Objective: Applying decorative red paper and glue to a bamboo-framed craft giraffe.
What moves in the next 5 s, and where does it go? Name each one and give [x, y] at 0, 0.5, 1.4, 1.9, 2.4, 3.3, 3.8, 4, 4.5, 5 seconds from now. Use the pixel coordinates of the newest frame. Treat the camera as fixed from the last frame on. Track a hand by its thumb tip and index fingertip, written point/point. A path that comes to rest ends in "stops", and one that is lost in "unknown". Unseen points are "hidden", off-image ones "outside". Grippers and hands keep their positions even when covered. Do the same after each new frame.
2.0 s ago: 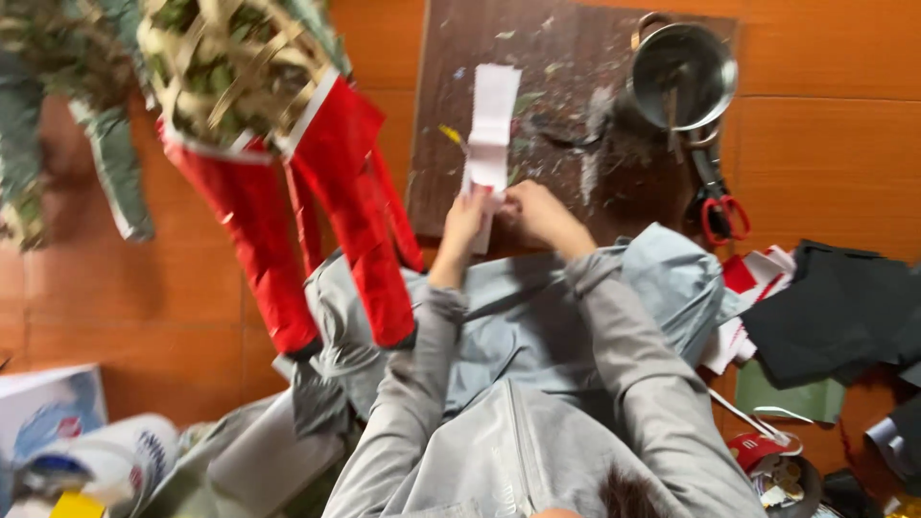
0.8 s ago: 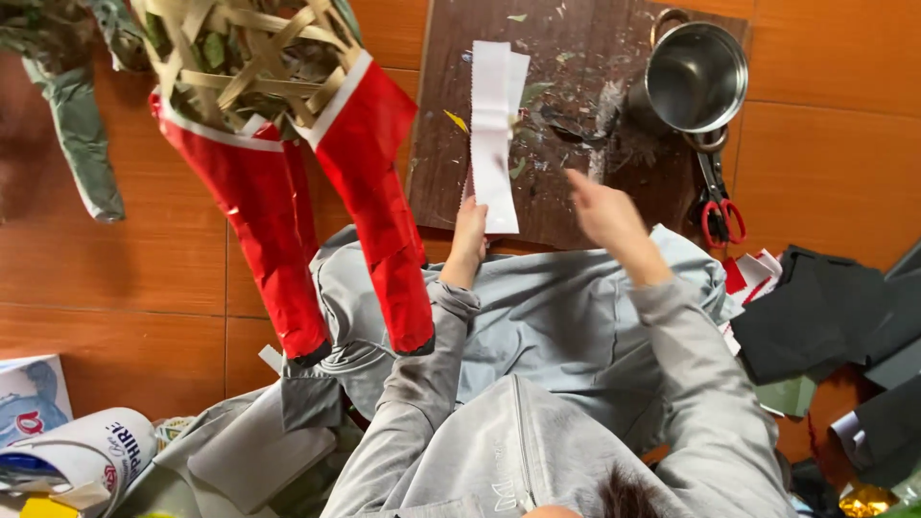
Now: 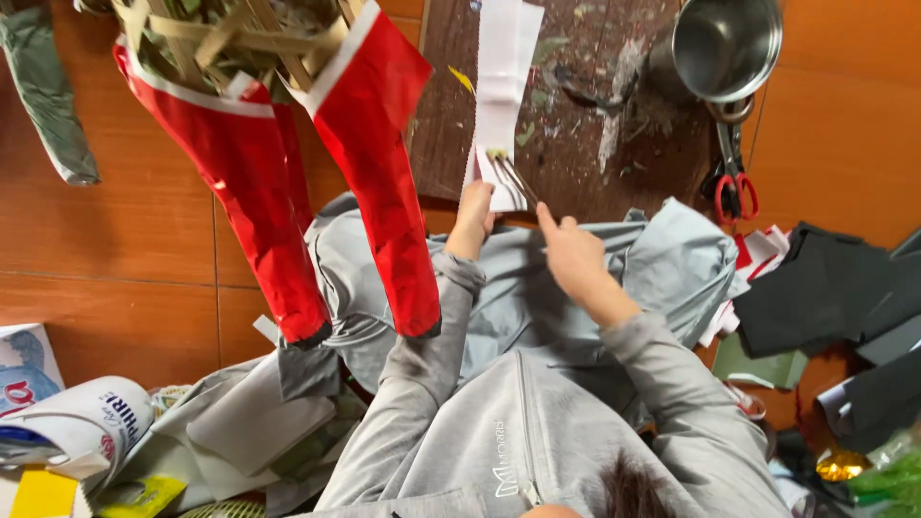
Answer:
red paper strip with white back: [498, 104] [509, 124] [489, 153] [489, 139] [458, 110] [443, 108] [438, 109] [428, 108] stops
glue brush: [518, 183] [540, 237] [715, 149] stops
left hand: [496, 183]/[500, 178] [492, 174]/[507, 171] [496, 168]/[493, 146] [408, 141]/[432, 126] [373, 148]/[391, 134] [324, 133]/[341, 93] [318, 128]/[327, 90] [320, 125]/[317, 91] [357, 119]/[302, 81] [316, 126]/[299, 96]
right hand: [561, 236]/[547, 199] [575, 299]/[567, 265] [531, 187]/[532, 174] [561, 136]/[541, 117] [518, 71]/[505, 68] [487, 48]/[466, 40] [500, 65]/[480, 52] [439, 75]/[431, 79] [506, 68]/[476, 54] [459, 87]/[432, 81]

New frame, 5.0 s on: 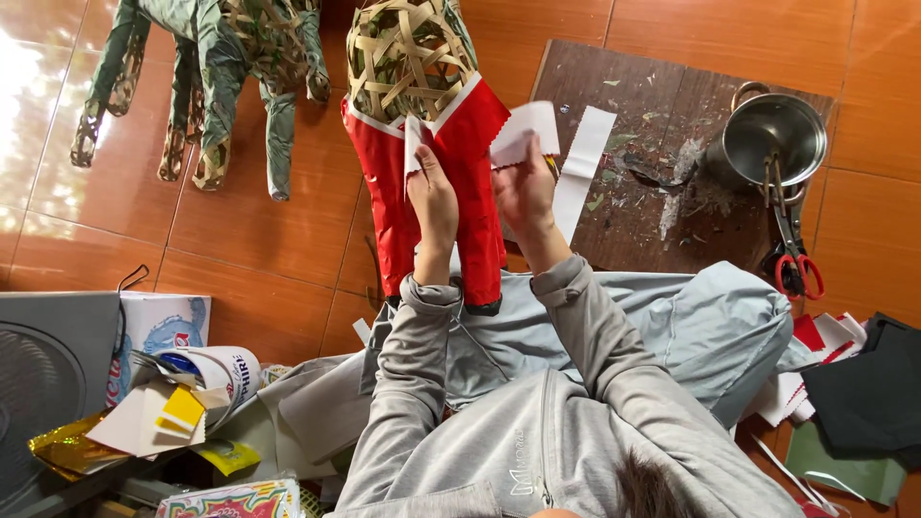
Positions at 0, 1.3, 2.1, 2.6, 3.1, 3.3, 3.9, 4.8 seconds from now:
bamboo giraffe frame with red legs: [417, 118] [407, 110] [392, 113] [384, 125] [367, 127] [368, 123] [375, 135] [369, 134]
red paper strip with white back: [511, 140] [460, 93] [406, 113] [401, 97] [405, 90] [407, 90] [407, 103] [397, 111]
left hand: [424, 146]/[415, 128] [409, 121]/[422, 111] [379, 135]/[397, 113] [383, 115]/[385, 103] [405, 133]/[402, 66] [431, 139]/[369, 89] [430, 179]/[418, 148] [425, 181]/[419, 153]
right hand: [538, 139]/[517, 132] [455, 127]/[455, 103] [398, 118]/[398, 109] [450, 94]/[433, 83] [420, 95]/[420, 86] [433, 74]/[426, 89] [438, 78]/[429, 95] [414, 89]/[405, 65]

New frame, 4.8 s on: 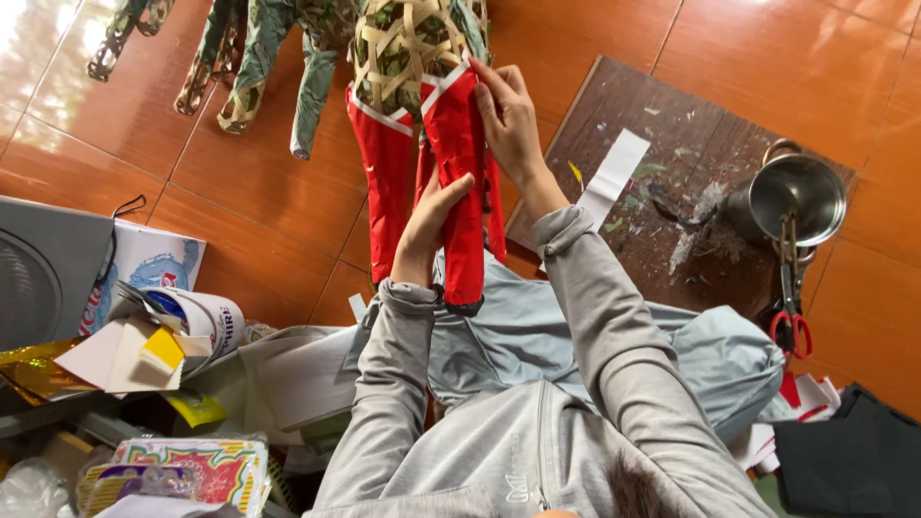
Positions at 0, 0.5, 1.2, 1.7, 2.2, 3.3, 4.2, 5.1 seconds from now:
bamboo giraffe frame with red legs: [420, 118] [424, 118] [419, 127] [422, 127] [410, 141] stops
red paper strip with white back: [607, 186] [607, 186] [607, 186] [607, 186] [594, 197] [589, 206] [587, 212] [578, 213]
glue brush: [789, 245] [789, 245] [789, 245] [789, 245] [789, 245] [786, 232] [622, 178] [585, 305]
left hand: [467, 175]/[463, 146] [464, 180]/[461, 150] [479, 177]/[471, 148] [433, 185]/[487, 180] [545, 275]/[554, 271] [547, 257]/[554, 248] [562, 270]/[563, 270] [554, 251]/[565, 256]
right hand: [477, 82]/[472, 57] [471, 78]/[463, 57] [423, 109]/[462, 30] [462, 90]/[501, 38] [547, 269]/[555, 252] [769, 274]/[777, 271] [616, 237]/[628, 206] [603, 369]/[603, 338]

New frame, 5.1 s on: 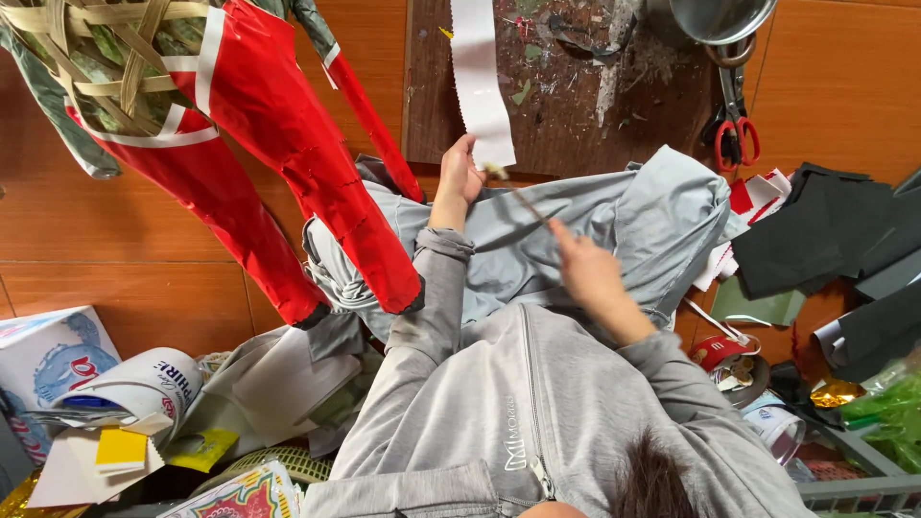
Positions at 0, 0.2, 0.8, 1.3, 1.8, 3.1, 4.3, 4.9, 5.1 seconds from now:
red paper strip with white back: [479, 75] [474, 74] [480, 78] [479, 103] [478, 105] [482, 106] [603, 114] [357, 378] [366, 333]
glue brush: [524, 201] [556, 132] [483, 1] [617, 84] hidden hidden hidden hidden hidden
left hand: [470, 133]/[485, 133] [474, 135]/[490, 134] [475, 148]/[490, 147] [476, 162]/[489, 160] [472, 162]/[484, 158] [474, 163]/[485, 158] [579, 106]/[579, 75] [269, 354]/[260, 337] [316, 304]/[299, 296]
right hand: [565, 251]/[555, 219] [579, 189]/[582, 173] [508, 54]/[513, 25] [689, 75]/[674, 73] outside outside [611, 130]/[602, 101] [496, 352]/[492, 347] [429, 338]/[429, 338]

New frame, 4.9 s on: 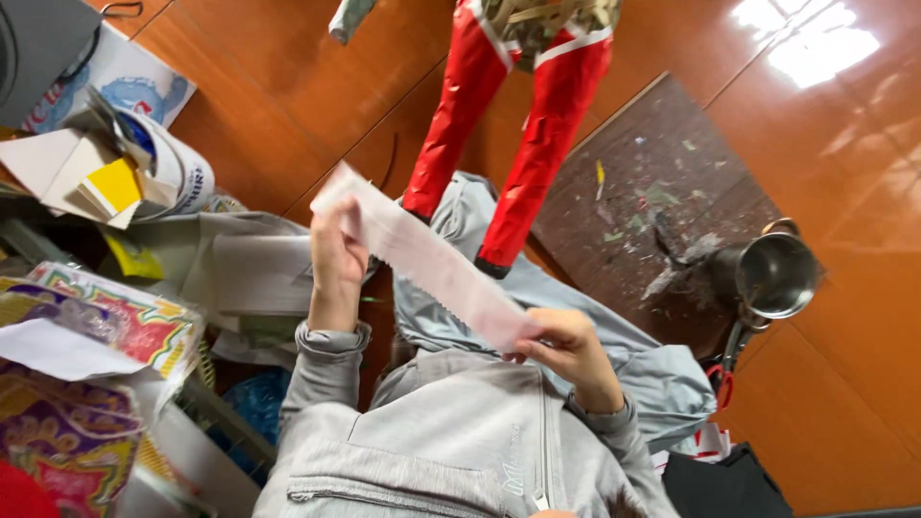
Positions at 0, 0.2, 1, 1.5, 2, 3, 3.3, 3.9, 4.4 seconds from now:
bamboo giraffe frame with red legs: [525, 65] [525, 65] [525, 65] [525, 65] [525, 65] [625, 55] [622, 58] [618, 64] [612, 66]
red paper strip with white back: [424, 262] [435, 253] [559, 114] [564, 85] [580, 77] [592, 32] [592, 35] [590, 26] [574, 35]
left hand: [347, 197]/[350, 183] [378, 213]/[372, 196] [479, 35]/[485, 22] outside [562, 41]/[572, 23] [577, 18]/[571, 16] [583, 19]/[577, 17] [574, 3]/[566, 9] outside
right hand: [518, 344]/[516, 340] [485, 292]/[478, 295] [599, 139]/[595, 135] [602, 94]/[604, 100] [606, 82]/[611, 96] [638, 6]/outside [634, 24]/[647, 18] [618, 27]/[640, 3] [574, 67]/[581, 15]

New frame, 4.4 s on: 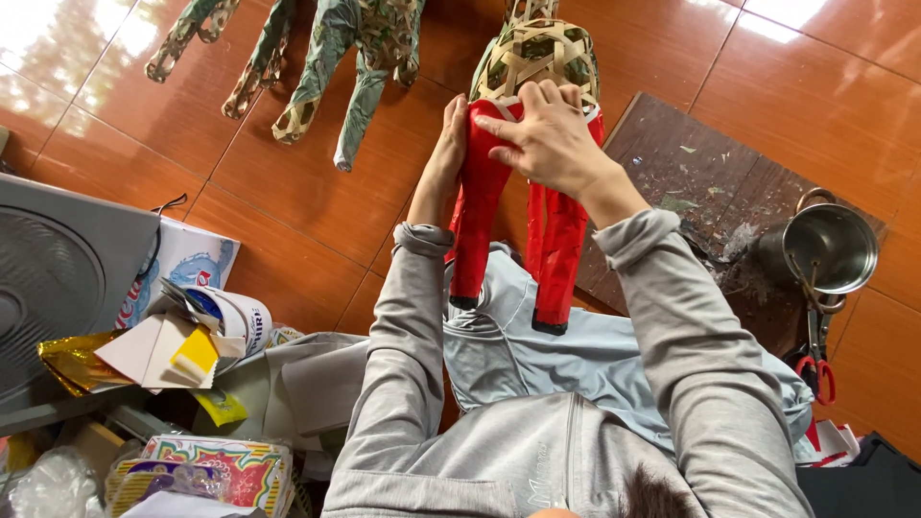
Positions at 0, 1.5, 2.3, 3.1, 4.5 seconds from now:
bamboo giraffe frame with red legs: [530, 137] [478, 134] [484, 135] [522, 166] [522, 166]
red paper strip with white back: [488, 127] [466, 121] [466, 121] hidden hidden
bunch of red and white paper strips: [830, 443] [830, 443] [830, 443] [830, 443] [794, 450]
left hand: [458, 102]/[468, 95] [446, 256]/[451, 216] [389, 237]/[384, 204] [641, 320]/[635, 297] [648, 374]/[662, 380]
right hand: [494, 157]/[480, 119] [553, 229]/[568, 196] [572, 167]/[573, 147] [878, 454]/[875, 448] [727, 445]/[751, 426]

